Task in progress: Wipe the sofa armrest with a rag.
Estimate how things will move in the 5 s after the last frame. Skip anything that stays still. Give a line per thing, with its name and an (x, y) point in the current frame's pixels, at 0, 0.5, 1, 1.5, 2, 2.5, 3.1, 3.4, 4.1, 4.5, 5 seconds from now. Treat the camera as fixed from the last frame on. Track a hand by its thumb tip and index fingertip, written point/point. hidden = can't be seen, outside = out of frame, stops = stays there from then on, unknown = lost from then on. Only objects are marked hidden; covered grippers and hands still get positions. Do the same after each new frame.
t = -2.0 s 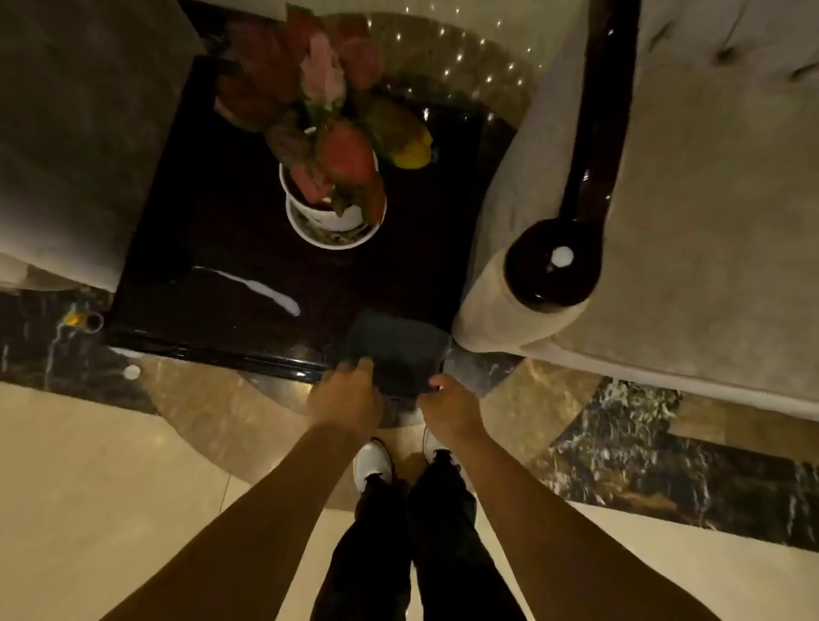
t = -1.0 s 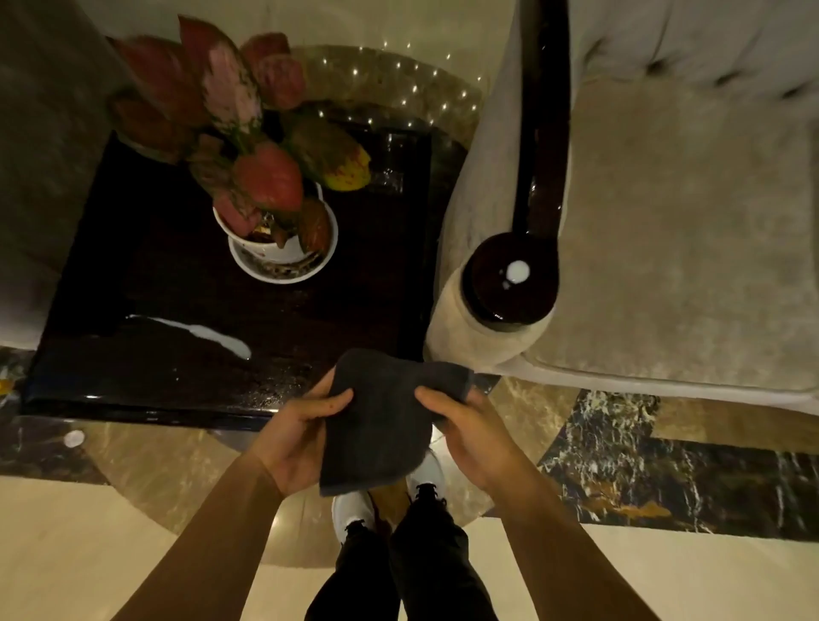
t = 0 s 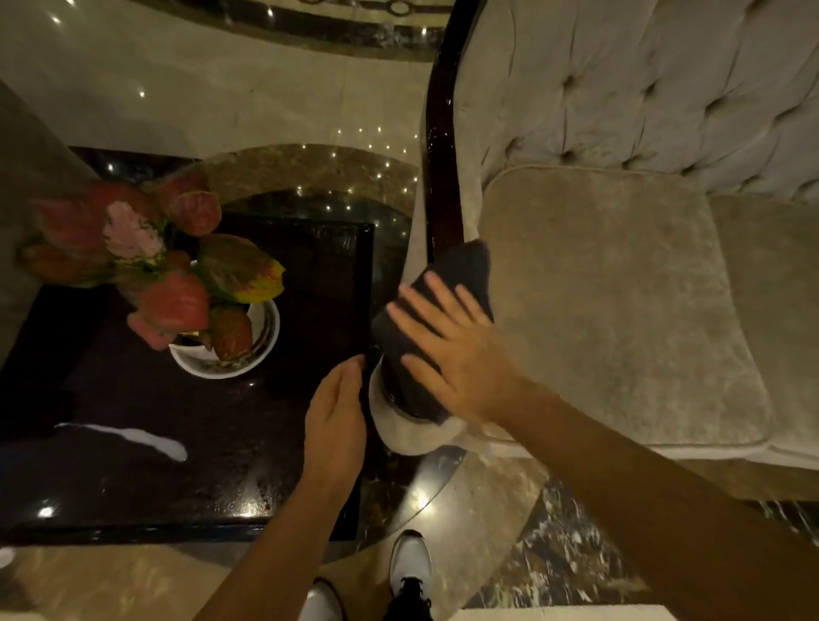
dark gray rag: (435, 320) (417, 362) (439, 339) (434, 255) (434, 242) (424, 164) (446, 36) (450, 40) outside outside outside
left hand: (351, 366)/(369, 351) (386, 391)/(400, 370) (373, 376)/(383, 351) (370, 366)/(390, 346) (456, 370)/(399, 314) (474, 254)/(434, 242) (456, 114)/(413, 101) (458, 74)/(423, 78) (456, 81)/(428, 92) (477, 3)/(456, 3) outside
right hand: (406, 355)/(394, 308) (392, 376)/(394, 333) (440, 353)/(418, 314) (413, 271)/(414, 229) (415, 260)/(447, 204) (409, 191)/(397, 187) (434, 36)/(428, 46) (436, 54)/(418, 56) outside outside outside

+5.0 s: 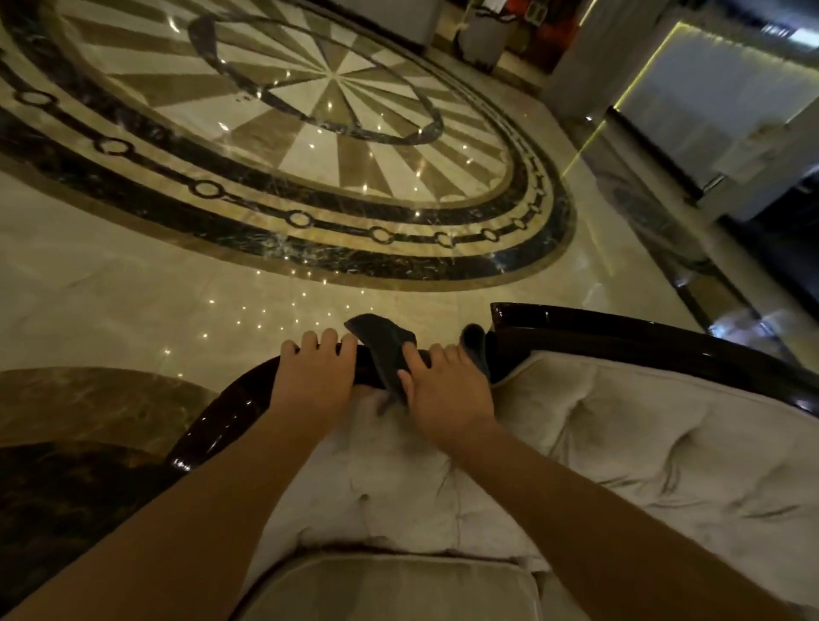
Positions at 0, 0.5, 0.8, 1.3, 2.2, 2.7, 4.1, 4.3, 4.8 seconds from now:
dark gray rag: (409, 355) (483, 343) (604, 328) (581, 323) outside outside outside outside outside
left hand: (347, 371)/(342, 340) (370, 377)/(346, 343) (366, 381)/(340, 352) (385, 361)/(364, 332) (798, 357)/(734, 361) (785, 356)/(731, 361) outside outside (806, 474)/(800, 472)
right hand: (404, 369)/(412, 340) (494, 330)/(481, 307) (641, 333)/(623, 320) (528, 302)/(521, 300) outside outside/(815, 376) outside outside outside

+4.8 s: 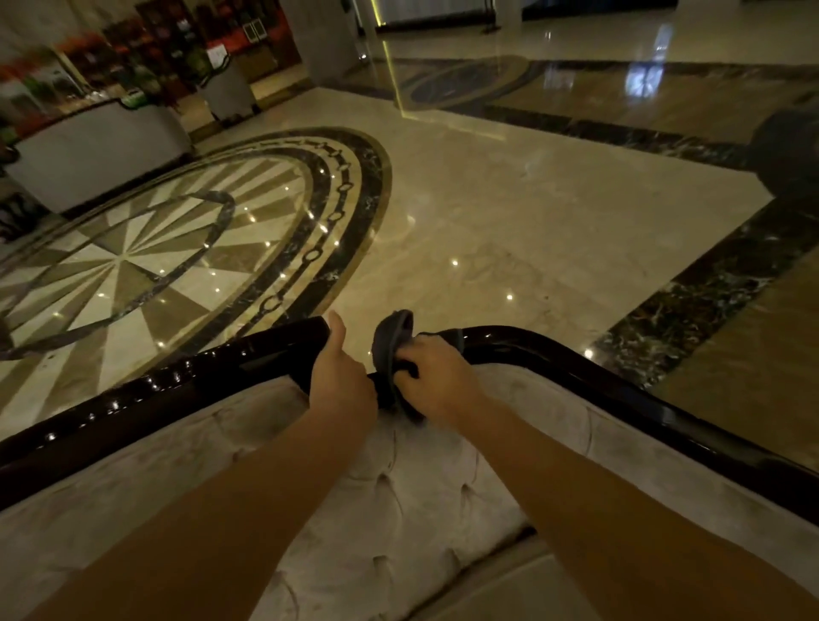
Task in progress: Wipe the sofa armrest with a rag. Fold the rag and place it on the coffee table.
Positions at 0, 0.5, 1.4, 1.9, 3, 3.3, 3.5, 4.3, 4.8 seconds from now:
dark gray rag: (403, 359) (430, 364) (692, 427) outside outside outside outside hidden hidden
left hand: (348, 404)/(328, 417) (376, 395)/(356, 387) (657, 395)/(615, 389) outside outside outside outside outside unknown
right hand: (399, 369)/(399, 367) (409, 347)/(419, 350) (716, 422)/(710, 398) outside outside outside outside unknown

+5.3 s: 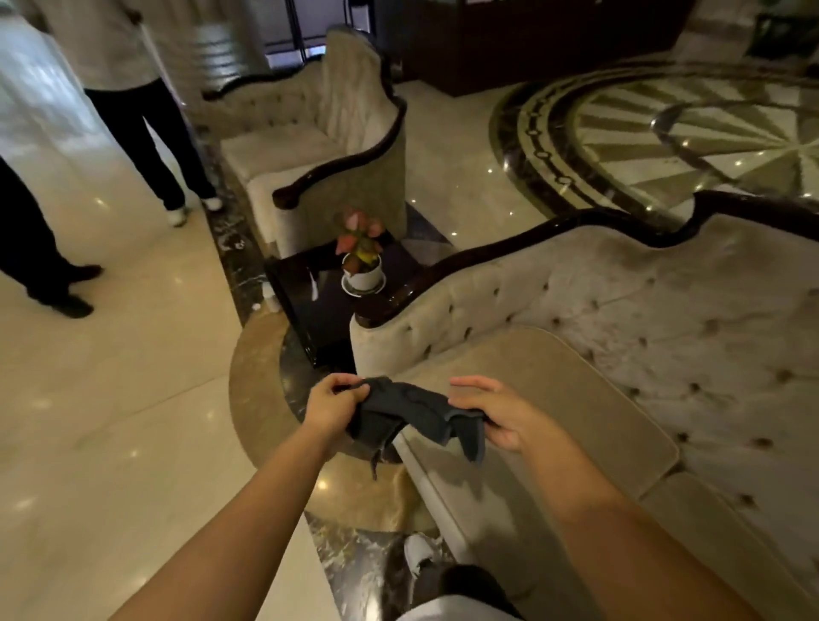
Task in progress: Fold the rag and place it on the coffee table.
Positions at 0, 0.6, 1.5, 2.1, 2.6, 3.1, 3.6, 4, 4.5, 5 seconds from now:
dark gray rag: (412, 415) (340, 301) (296, 303) (301, 287) (315, 292) (324, 291) (318, 324) (321, 314) (332, 319) (324, 320)
left hand: (367, 388)/(365, 384) (316, 299)/(311, 297) (292, 285)/(292, 292) (298, 275)/(298, 277) (300, 278)/(298, 281) (300, 289)/(308, 287) (289, 316)/(296, 324) (313, 291)/(315, 292) (311, 326)/(328, 317) (293, 329)/(310, 317)
right hand: (449, 402)/(447, 387) (347, 277)/(347, 285) (321, 307)/(318, 316) (304, 301)/(303, 304) (338, 291)/(346, 296) (338, 301)/(346, 296) (303, 345)/(321, 358) (323, 343)/(326, 351) (317, 324)/(339, 326) (349, 330)/(355, 327)

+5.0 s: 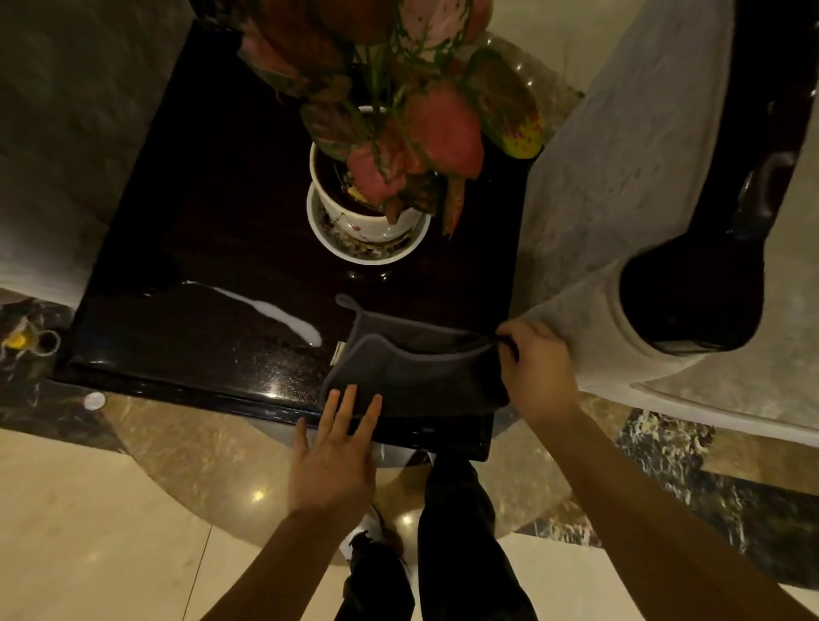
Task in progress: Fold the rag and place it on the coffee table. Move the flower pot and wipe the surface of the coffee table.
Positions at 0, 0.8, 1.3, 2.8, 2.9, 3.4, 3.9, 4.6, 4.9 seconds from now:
dark gray rag: (416, 368) (432, 367) (453, 401) (455, 281) (441, 297) (407, 360) (449, 299) (403, 358) (395, 257)
white flower pot with red-leaved plant and saucer: (367, 195) (367, 195) (367, 195) (367, 195) (367, 195) (367, 195) (372, 203) (293, 156) (278, 146)
left hand: (375, 449)/(374, 390) (344, 385)/(343, 383) (409, 384)/(405, 377) (432, 284)/(438, 282) (428, 322)/(422, 317) (345, 373)/(337, 357) (336, 224)/(317, 225) (268, 208)/(256, 188) (253, 198)/(246, 181)
right hand: (506, 347)/(500, 327) (539, 367)/(536, 362) (505, 375)/(511, 338) (514, 299)/(506, 267) (514, 328)/(501, 303) (372, 374)/(389, 323) (419, 302)/(441, 257) (389, 380)/(372, 338) (365, 262)/(369, 217)

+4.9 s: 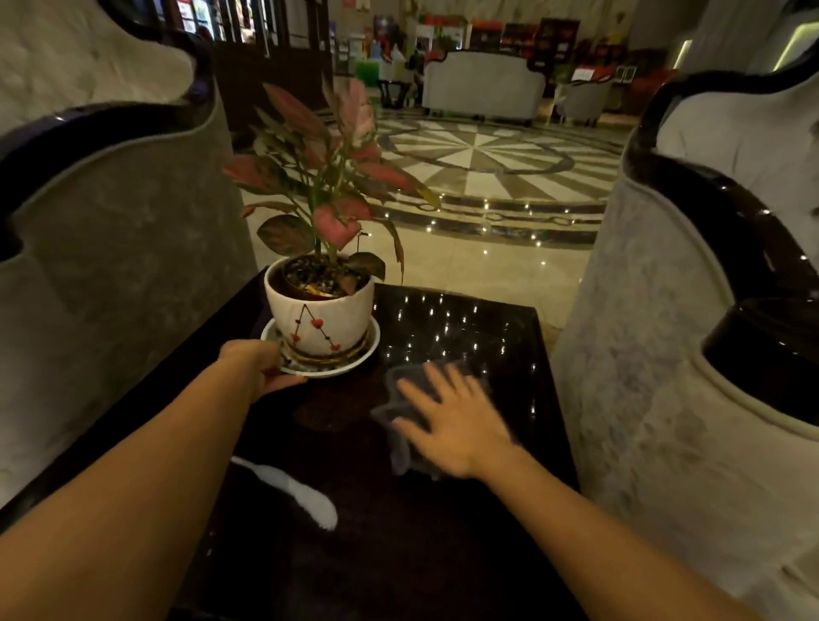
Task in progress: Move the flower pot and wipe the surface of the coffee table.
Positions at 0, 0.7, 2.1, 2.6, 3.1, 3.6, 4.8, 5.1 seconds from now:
dark gray rag: (429, 416) (458, 337) (483, 530) (474, 562) (337, 619) (287, 507) (211, 554) (261, 581)
white flower pot with red-leaved plant and saucer: (320, 314) (319, 302) (405, 339) (418, 344) stops
left hand: (284, 366)/(279, 356) (285, 354)/(274, 346) (361, 383)/(350, 370) (271, 389)/(245, 389) (145, 462)/(119, 419) (144, 463)/(125, 419) (131, 459)/(121, 421) (129, 460)/(122, 421)
right hand: (396, 418)/(399, 376) (438, 332)/(446, 311) (443, 537)/(455, 460) (415, 568)/(448, 482) outside/(311, 533) (219, 516)/(275, 448) (111, 608)/(207, 477) outside/(247, 500)

